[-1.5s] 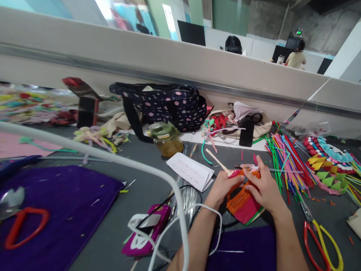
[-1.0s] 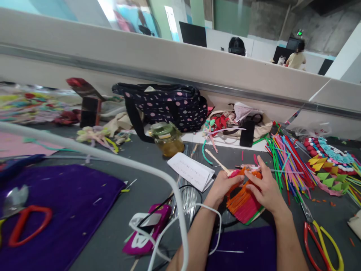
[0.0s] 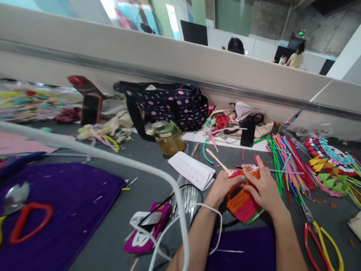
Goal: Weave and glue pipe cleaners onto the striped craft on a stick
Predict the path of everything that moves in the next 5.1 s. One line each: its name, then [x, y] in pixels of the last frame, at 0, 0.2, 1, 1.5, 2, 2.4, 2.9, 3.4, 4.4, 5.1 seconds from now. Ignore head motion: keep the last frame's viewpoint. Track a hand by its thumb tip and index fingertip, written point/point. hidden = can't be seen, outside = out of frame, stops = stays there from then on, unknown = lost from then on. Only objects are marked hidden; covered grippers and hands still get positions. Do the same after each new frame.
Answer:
striped pipe cleaner craft on a stick: [243, 201] [244, 201] [244, 200] [245, 196] [245, 196] [244, 198] [244, 195] [244, 188] [246, 201] [249, 211]
pink hot glue gun: [249, 167] [249, 167] [249, 167] [249, 167] [249, 167] [249, 167] [249, 167] [249, 167] [266, 159] [270, 179]
left hand: [247, 178]/[243, 181] [246, 178]/[243, 181] [245, 174]/[243, 178] [240, 171]/[239, 175] [244, 175]/[241, 176] [247, 179]/[246, 177] [245, 176]/[243, 175] [234, 175]/[230, 173] [229, 181]/[228, 180] [233, 186]/[232, 184]
right hand: [246, 186]/[243, 169] [247, 185]/[244, 169] [251, 182]/[246, 170] [259, 177]/[257, 162] [256, 177]/[250, 171] [255, 178]/[249, 172] [263, 177]/[257, 170] [274, 170]/[273, 169] [266, 170]/[269, 168] [267, 192]/[259, 187]

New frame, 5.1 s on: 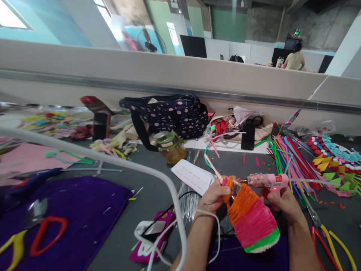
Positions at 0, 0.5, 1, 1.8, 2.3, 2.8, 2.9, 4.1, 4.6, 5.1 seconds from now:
striped pipe cleaner craft on a stick: [249, 216] [250, 219] [250, 219] [250, 220] [251, 220] [251, 220] [251, 220] [248, 233] [234, 232] [245, 227]
pink hot glue gun: [269, 182] [268, 184] [268, 186] [268, 185] [269, 185] [268, 184] [268, 184] [229, 170] [222, 174] [216, 176]
left hand: [231, 191]/[232, 189] [232, 193]/[231, 192] [234, 193]/[234, 191] [234, 193]/[232, 192] [234, 193]/[231, 193] [235, 193]/[234, 191] [235, 192]/[233, 191] [233, 210]/[235, 203] [223, 212]/[230, 205] [230, 202]/[233, 194]
right hand: [266, 195]/[260, 191] [264, 199]/[263, 201] [264, 200]/[264, 201] [265, 199]/[261, 192] [264, 199]/[261, 196] unknown

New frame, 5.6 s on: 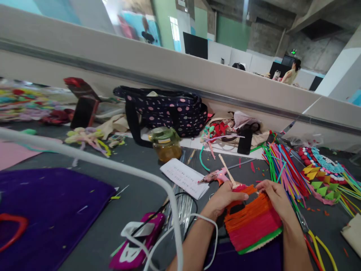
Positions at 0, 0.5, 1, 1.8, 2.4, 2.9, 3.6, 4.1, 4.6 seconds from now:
striped pipe cleaner craft on a stick: [251, 218] [252, 219] [251, 218] [251, 217] [250, 217] [249, 217] [248, 190] [259, 177] [267, 182]
left hand: [251, 199]/[248, 195] [252, 198]/[247, 197] [253, 198]/[250, 196] [252, 197]/[249, 194] [251, 191]/[245, 193] [251, 189]/[241, 193] [233, 170]/[233, 175] [242, 186]/[244, 175] [255, 198]/[253, 202]
right hand: [264, 182]/[256, 190] [257, 187]/[261, 198] [257, 186]/[259, 198] [259, 187]/[259, 196] [258, 185]/[256, 190] [257, 186]/[256, 190] [271, 177]/[265, 181] [277, 175]/[276, 173] [284, 174]/[282, 173]

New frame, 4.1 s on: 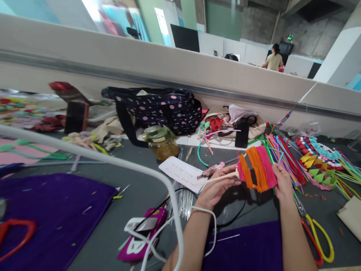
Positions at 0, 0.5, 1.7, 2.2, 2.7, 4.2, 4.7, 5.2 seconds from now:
striped pipe cleaner craft on a stick: [255, 169] [263, 173] [247, 151] stops
left hand: [237, 178]/[240, 167] [251, 188]/[250, 192] [248, 174]/[247, 176] [249, 174]/[248, 177] [248, 174]/[247, 177] [230, 164]/[230, 167] [230, 164]/[229, 169] [229, 163]/[228, 163]
right hand: [273, 166]/[272, 164] [280, 164]/[278, 163] [256, 166]/[254, 172] [257, 166]/[255, 173] [263, 164]/[259, 170] [245, 174]/[247, 175] stops

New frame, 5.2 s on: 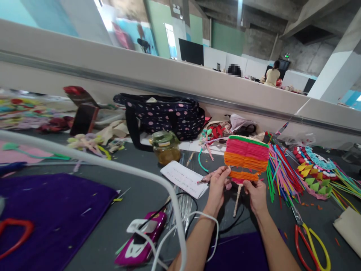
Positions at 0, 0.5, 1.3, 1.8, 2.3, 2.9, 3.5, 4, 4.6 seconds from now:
striped pipe cleaner craft on a stick: [246, 159] [254, 158] [269, 156] [268, 154] [267, 155] [262, 159] [240, 180] [245, 175] [240, 182]
left hand: [230, 169]/[229, 169] [210, 164]/[220, 158] [210, 260]/[248, 251] unknown
right hand: [244, 181]/[245, 183] [251, 178]/[253, 180] [262, 175]/[265, 176] [262, 174]/[264, 176] [261, 174]/[263, 176] [265, 175]/[266, 179] [261, 184]/[264, 191] [265, 189]/[266, 195] [259, 197]/[257, 196]

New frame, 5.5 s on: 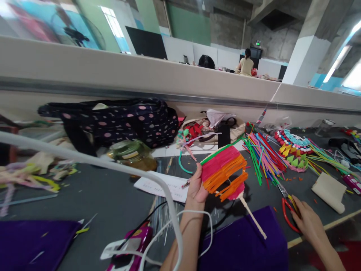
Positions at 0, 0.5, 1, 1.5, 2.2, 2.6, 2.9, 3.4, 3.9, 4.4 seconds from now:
striped pipe cleaner craft on a stick: [225, 173] [226, 175] [226, 175] [225, 174] [224, 173] [220, 171] [222, 171] [217, 171] stops
scissors with red and yellow handles: [288, 203] [290, 219] [262, 216] [260, 214] [258, 217] [268, 217] [280, 213] [256, 197] [253, 193] [252, 193]
left hand: [202, 164]/[212, 158] [203, 164]/[213, 158] [206, 163]/[211, 155] [204, 163]/[211, 155] [199, 162]/[210, 155] [196, 164]/[208, 157] [196, 165]/[210, 156] [189, 168]/[204, 156] [185, 169]/[200, 156] [185, 169]/[199, 157]
right hand: [294, 210]/[292, 197] [289, 231]/[288, 206] [269, 225]/[262, 204] [267, 226]/[261, 205] [268, 229]/[261, 208] [275, 227]/[271, 206] [276, 224]/[280, 199] [253, 208]/[257, 190] [247, 206]/[254, 187] [247, 206]/[252, 187]

